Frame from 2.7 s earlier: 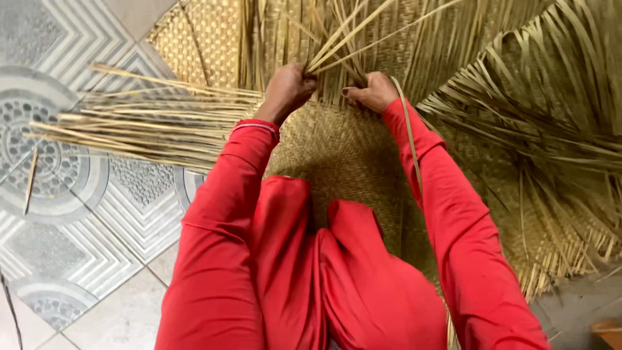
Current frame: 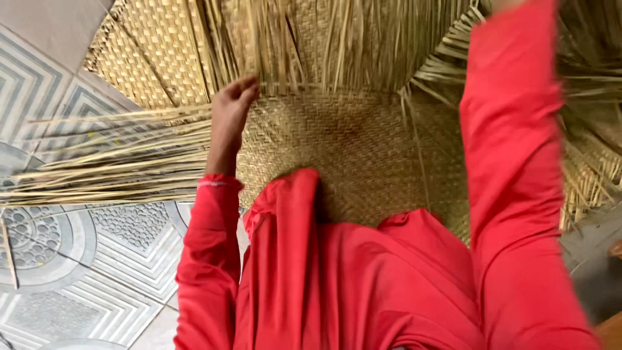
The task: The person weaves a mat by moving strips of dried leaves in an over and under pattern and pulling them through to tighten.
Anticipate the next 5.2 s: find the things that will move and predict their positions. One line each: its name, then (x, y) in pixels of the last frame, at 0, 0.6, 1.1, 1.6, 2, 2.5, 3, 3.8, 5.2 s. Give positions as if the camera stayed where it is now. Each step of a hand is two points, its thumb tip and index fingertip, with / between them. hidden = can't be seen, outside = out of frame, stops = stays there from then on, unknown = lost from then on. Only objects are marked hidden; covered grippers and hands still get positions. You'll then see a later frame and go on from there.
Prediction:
bunch of dried leaf strips: (267, 44) (267, 44) (267, 44) (267, 44) (267, 44) (267, 44) (254, 44) (253, 41) (274, 41)
bunch of dried leaf strips: (364, 47) (364, 47) (364, 47) (364, 47) (364, 47) (364, 47) (396, 49) (396, 43) (366, 41)
single dried leaf strip: (418, 146) hidden hidden (326, 132) (424, 91) (418, 53) hidden hidden hidden
long pale leaf strip: hidden (162, 58) (143, 92) (128, 106) stops
left hand: (262, 87)/(261, 75) (231, 85)/(241, 84) (242, 83)/(247, 81) (246, 90)/(240, 97) (254, 94)/(249, 95) (262, 94)/(247, 103) (254, 90)/(249, 85) (264, 90)/(262, 94) (272, 77)/(272, 82)

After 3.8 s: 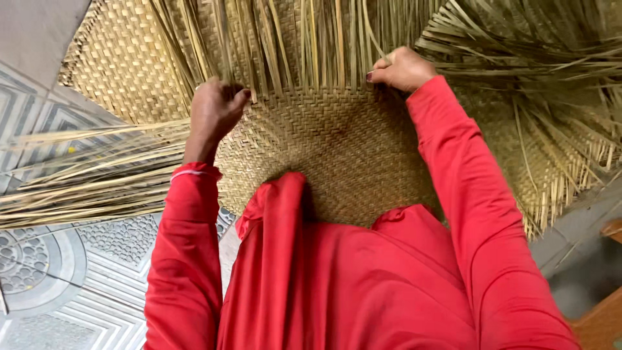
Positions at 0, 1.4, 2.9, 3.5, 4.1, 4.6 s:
bunch of dried leaf strips: (233, 44) (255, 42) (267, 43) (239, 47) (284, 46) (279, 45)
bunch of dried leaf strips: (372, 37) (347, 35) (340, 40) (328, 39) (326, 32) (325, 35)
left hand: (248, 93)/(247, 97) (256, 79)/(256, 84) (273, 86)/(267, 93) (265, 83)/(262, 85) (274, 82)/(271, 91) (284, 82)/(277, 93)
right hand: (368, 78)/(371, 81) (357, 74)/(359, 80) (337, 84)/(338, 87) (326, 86)/(329, 85) (311, 75)/(330, 73) (319, 71)/(344, 65)

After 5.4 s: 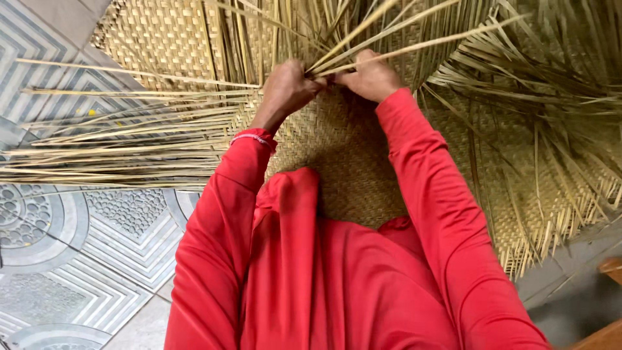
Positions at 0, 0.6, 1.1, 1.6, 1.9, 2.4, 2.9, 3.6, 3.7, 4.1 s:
bunch of dried leaf strips: (345, 44) (317, 57) (326, 29) (293, 32) stops
bunch of dried leaf strips: (360, 34) hidden hidden (407, 36) stops
long pale leaf strip: (136, 73) (136, 73) (136, 73) (136, 73) (136, 73) (435, 97) (428, 101) (411, 186) (408, 191) (549, 134)
left hand: (321, 81)/(318, 84) (337, 6)/(359, 21) (354, 41)/(389, 20) (252, 81)/(246, 60) (246, 83)/(254, 79) (254, 75)/(256, 78) (255, 80)/(255, 79) (269, 80)/(262, 87) (269, 80)/(261, 88) (272, 71)/(267, 75)

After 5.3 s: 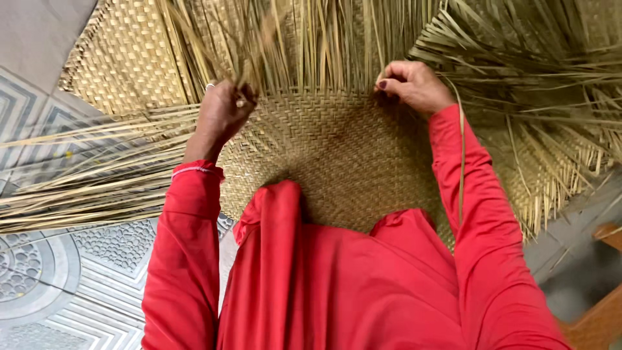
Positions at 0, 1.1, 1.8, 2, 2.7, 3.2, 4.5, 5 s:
bunch of dried leaf strips: (248, 47) (253, 49) (288, 61) (306, 54) (304, 46) (287, 38) (346, 65) (356, 50)
bunch of dried leaf strips: (369, 41) (379, 44) (374, 36) (371, 39) (369, 36) (368, 34) (368, 36) (353, 40)
left hand: (246, 99)/(248, 96) (257, 84)/(256, 93) (268, 96)/(266, 89) (265, 86)/(258, 94) (281, 92)/(276, 95) (277, 67)/(282, 66) (306, 88)/(307, 87) (313, 85)/(307, 84)
right hand: (380, 82)/(379, 86) (375, 87)/(372, 92) (374, 84)/(373, 82) (375, 86)/(366, 84) (356, 83)/(366, 87) (361, 74)/(364, 77) (364, 70)/(364, 66) (346, 90)/(342, 88)

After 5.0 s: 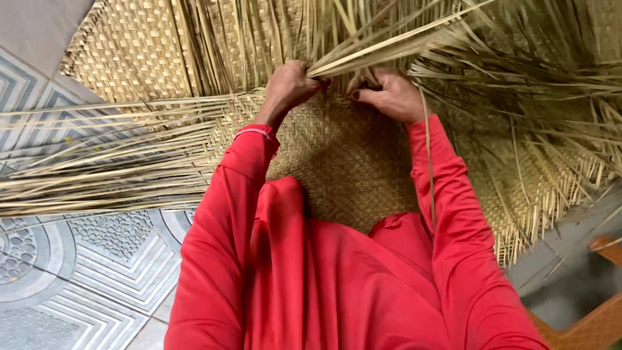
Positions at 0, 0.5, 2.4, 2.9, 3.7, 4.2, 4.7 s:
bunch of dried leaf strips: (364, 53) (380, 56) (269, 37) (276, 40) (243, 44) (264, 40) (258, 35)
bunch of dried leaf strips: (364, 47) (359, 37) (371, 43) (310, 35) stops
long pale leaf strip: hidden hidden hidden (130, 75) (169, 34) hidden hidden
left hand: (319, 86)/(314, 85) (324, 83)/(321, 88) (251, 59)/(250, 82) (221, 78)/(222, 73) (212, 63)/(216, 48) (221, 41)/(231, 21) (218, 31)/(235, 14)
right hand: (353, 93)/(348, 91) (362, 72)/(359, 55) outside (330, 129)/(339, 95) (377, 27)/(368, 21) (327, 85)/(332, 88) (332, 67)/(336, 64)

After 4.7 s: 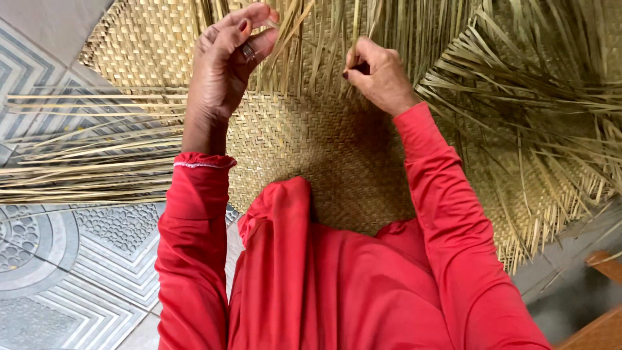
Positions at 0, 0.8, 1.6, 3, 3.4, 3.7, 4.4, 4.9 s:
long pale leaf strip: hidden hidden (218, 18) hidden (236, 33) (235, 33) (136, 59) (186, 51)
left hand: (247, 28)/(263, 12) (230, 54)/(251, 36) (215, 48)/(218, 39) (232, 1)/outside (228, 1)/outside (227, 2)/(226, 2) (212, 91)/(208, 82) (315, 109)/(310, 88)

